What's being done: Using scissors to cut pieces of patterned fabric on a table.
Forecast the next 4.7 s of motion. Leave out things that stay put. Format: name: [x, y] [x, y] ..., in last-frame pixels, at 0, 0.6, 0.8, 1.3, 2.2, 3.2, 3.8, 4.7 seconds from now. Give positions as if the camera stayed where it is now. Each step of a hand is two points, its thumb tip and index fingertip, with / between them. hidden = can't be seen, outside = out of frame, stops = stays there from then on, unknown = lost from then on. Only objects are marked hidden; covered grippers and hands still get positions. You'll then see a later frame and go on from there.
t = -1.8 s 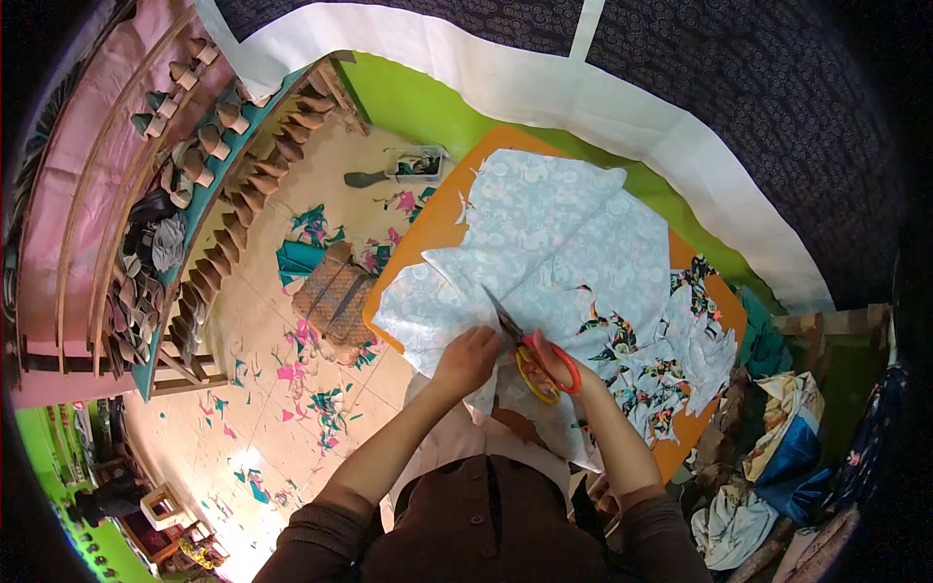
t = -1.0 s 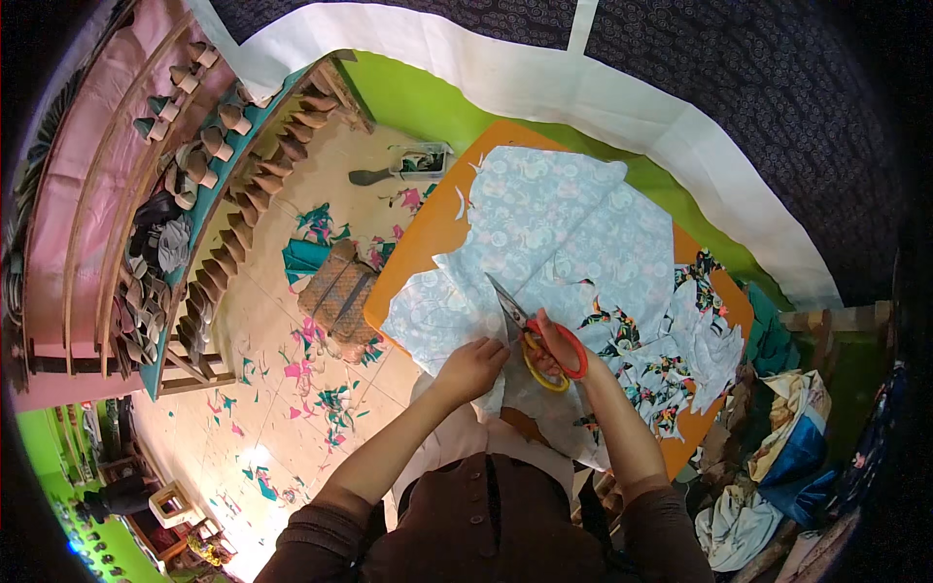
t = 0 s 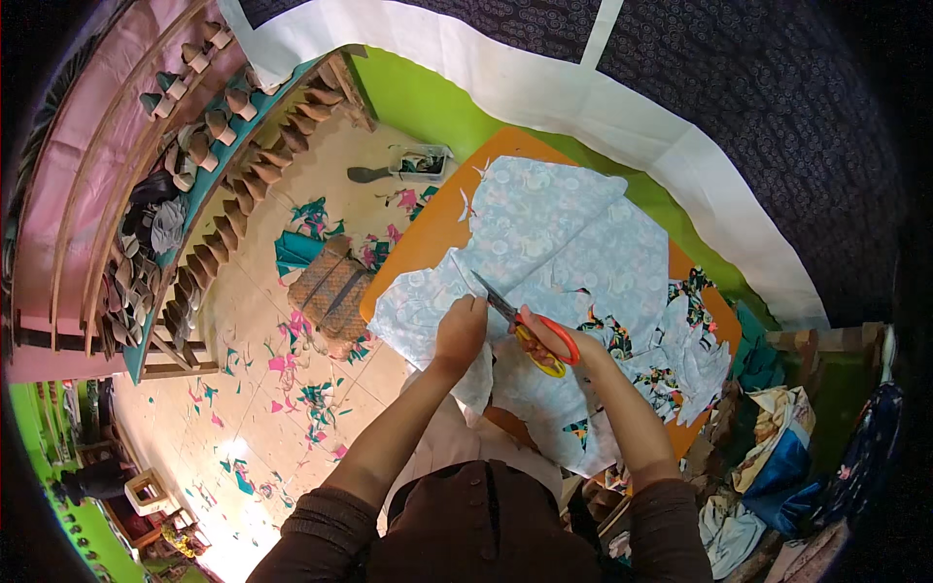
scissors with red and yellow handles: [523, 322] [508, 322] [507, 319] [496, 314] [482, 295] [470, 298] [456, 300] [512, 299]
pale blue fabric with black floral reverse: [500, 316] [491, 319] [488, 318] [478, 314] [470, 288] [451, 310] [438, 305] [483, 304]
left hand: [485, 309]/[479, 310] [477, 323]/[476, 322] [477, 329]/[475, 328] [475, 338]/[474, 335] [460, 335]/[460, 330] [449, 269]/[441, 272] [437, 269]/[429, 275] [480, 310]/[470, 306]
right hand: [524, 304]/[515, 337] [518, 301]/[503, 339] [515, 298]/[503, 336] [509, 288]/[487, 325] [499, 279]/[475, 315] [486, 293]/[455, 307] [477, 299]/[449, 320] [501, 310]/[497, 300]

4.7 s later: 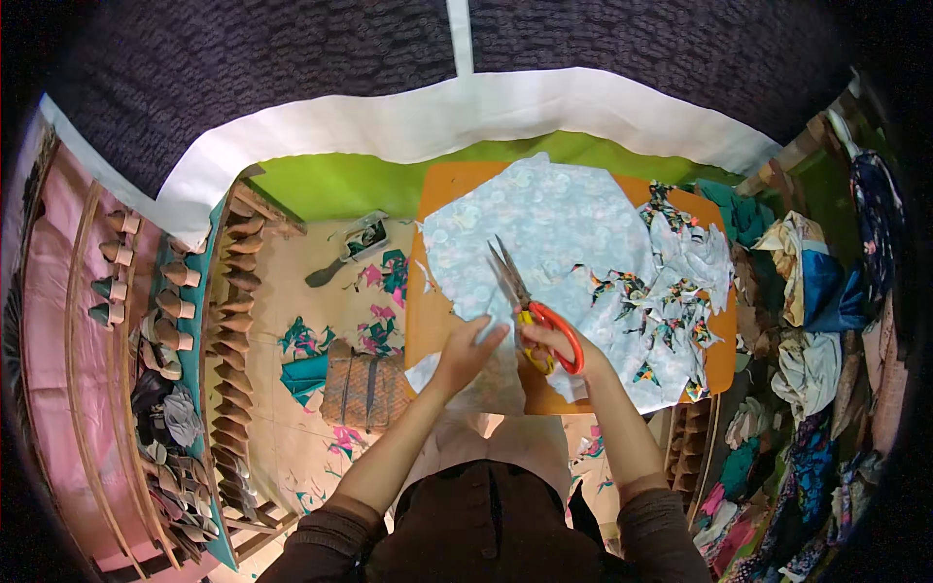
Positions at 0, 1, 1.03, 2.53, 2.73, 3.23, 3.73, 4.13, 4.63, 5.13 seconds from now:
scissors with red and yellow handles: [528, 310] [675, 249] [673, 248] [670, 294] [666, 314] [672, 325] [663, 324] [678, 296] [681, 336] [665, 373]
pale blue fabric with black floral reverse: [507, 329] [621, 316] [622, 317] [609, 309] [595, 314] [583, 283] [580, 286] [567, 288] [560, 300] [565, 313]
left hand: [508, 335]/[496, 337] [593, 271]/[577, 248] [602, 285]/[580, 259] [552, 340]/[546, 342] [514, 296]/[509, 299] [605, 352]/[600, 306] [618, 336]/[619, 307] [584, 344]/[581, 320] [548, 367]/[554, 344] [514, 366]/[516, 343]
right hand: [526, 325]/[516, 319] [659, 261]/[657, 241] [659, 261]/[658, 242] [663, 306]/[657, 289] [656, 316]/[651, 304] [655, 330]/[658, 321] [649, 319]/[653, 311] [660, 300]/[667, 287] [666, 349]/[673, 329] [653, 383]/[660, 364]

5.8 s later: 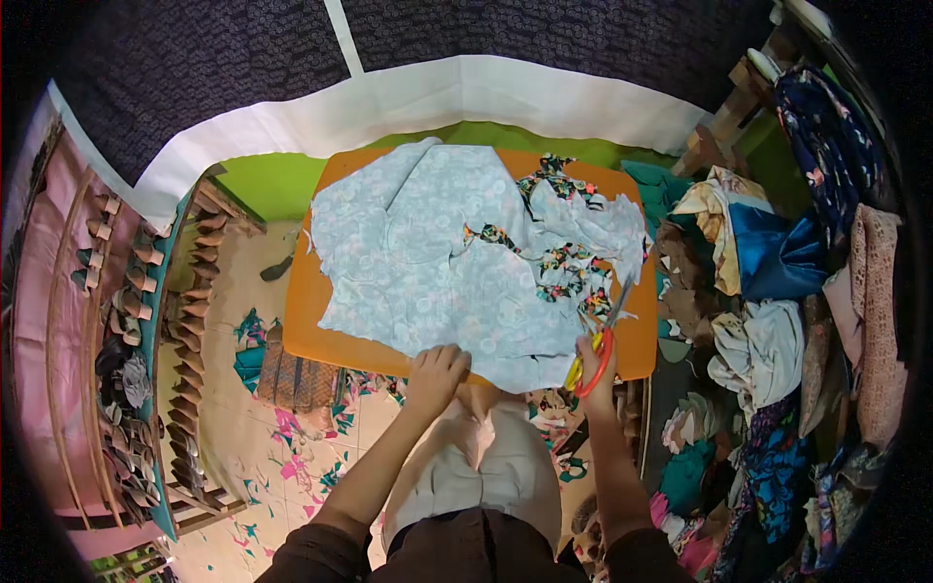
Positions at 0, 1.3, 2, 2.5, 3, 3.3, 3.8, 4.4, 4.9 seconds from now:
scissors with red and yellow handles: [601, 340] [504, 412] [496, 412] [497, 412] [495, 420] [495, 418] [495, 411] [504, 415] [506, 396]
left hand: [458, 373]/[463, 354] [475, 385]/[482, 370] [476, 395]/[484, 379] [474, 407]/[485, 392] [475, 392]/[480, 376] [476, 391]/[480, 374] [473, 396]/[478, 379] [469, 401]/[477, 385] [468, 402]/[476, 385]
right hand: [577, 344]/[588, 328] [510, 428]/[494, 419] [508, 417]/[483, 418] [522, 419]/[485, 426] [524, 424]/[486, 422] [507, 422]/[479, 423] [513, 419]/[482, 418] [507, 424]/[485, 427] [523, 404]/[499, 409]

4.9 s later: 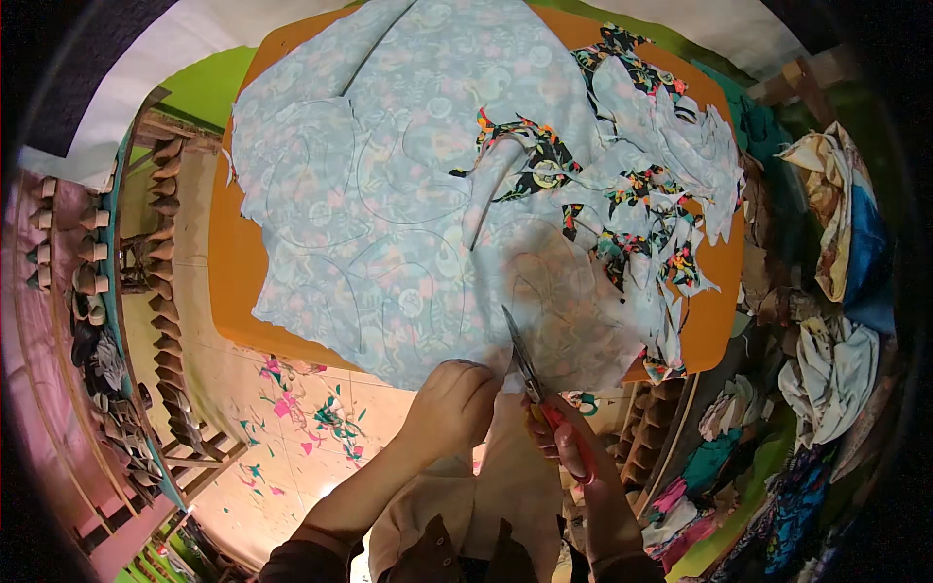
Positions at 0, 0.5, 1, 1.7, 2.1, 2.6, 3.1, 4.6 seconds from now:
scissors with red and yellow handles: [539, 398] [556, 397] [548, 397] [540, 390] [536, 386] [538, 379] [546, 381] [534, 384]
left hand: [483, 399]/[496, 379] [501, 370]/[495, 348] [500, 355]/[500, 337] [499, 363]/[494, 348] [495, 370]/[491, 356] [501, 380]/[499, 361] [496, 355]/[481, 322] [486, 371]/[486, 354]
right hand: [569, 429]/[526, 404] [578, 423]/[542, 406] [586, 422]/[537, 411] [582, 434]/[527, 398] [579, 421]/[523, 400] [581, 405]/[523, 389] [586, 410]/[532, 392] [540, 395]/[520, 398]

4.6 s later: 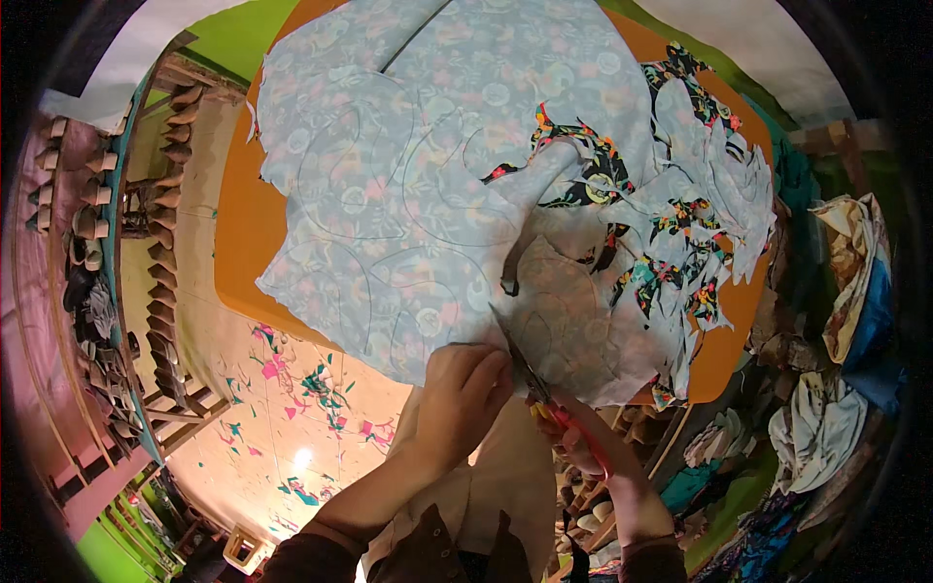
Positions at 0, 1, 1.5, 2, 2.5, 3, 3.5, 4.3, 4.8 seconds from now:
scissors with red and yellow handles: [544, 394] [544, 391] [525, 393] [519, 401] [512, 401] [519, 402] [524, 416] [515, 410] [505, 404]
pale blue fabric with black floral reverse: [456, 245] [459, 247] [457, 249] [457, 251] [452, 250] [459, 255] [455, 260] stops
left hand: [501, 375]/[505, 360] [487, 370]/[491, 349] [495, 365]/[492, 341] [489, 352]/[477, 329] [476, 338]/[471, 330] [479, 343]/[473, 337] [476, 354]/[469, 345] [474, 359]/[470, 350] [481, 366]/[477, 355]
right hand: [550, 407]/[526, 404] [597, 420]/[526, 404] [565, 422]/[510, 406] [524, 414]/[500, 397] [501, 444]/[496, 401] [520, 407]/[497, 399] [499, 463]/[515, 398] [512, 437]/[500, 411] [519, 399]/[483, 402]

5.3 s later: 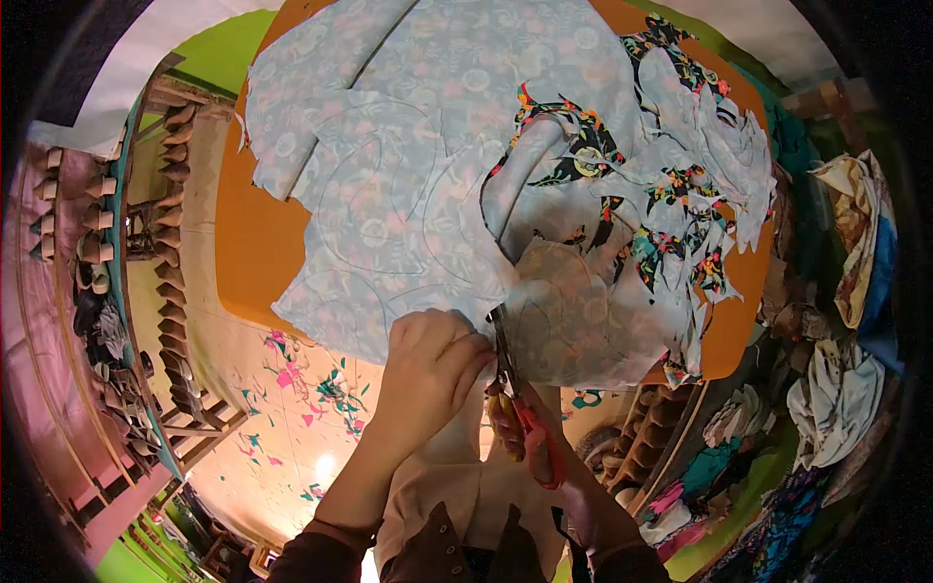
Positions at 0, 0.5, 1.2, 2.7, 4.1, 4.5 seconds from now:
scissors with red and yellow handles: [512, 395] [544, 378] [603, 343] [590, 331] [537, 369] [534, 375]
pale blue fabric with black floral reverse: [452, 259] [441, 250] [467, 196] [486, 118] [449, 164] [444, 162]
left hand: [484, 359]/[481, 346] [424, 318]/[417, 316] [547, 279]/[565, 230] [453, 190]/[473, 189] [413, 277]/[422, 262] [466, 299]/[415, 253]
right hand: [519, 403]/[484, 395] [594, 413]/[521, 382] [620, 357]/[582, 344] [590, 355]/[569, 339] [546, 400]/[528, 381] [547, 398]/[534, 389]

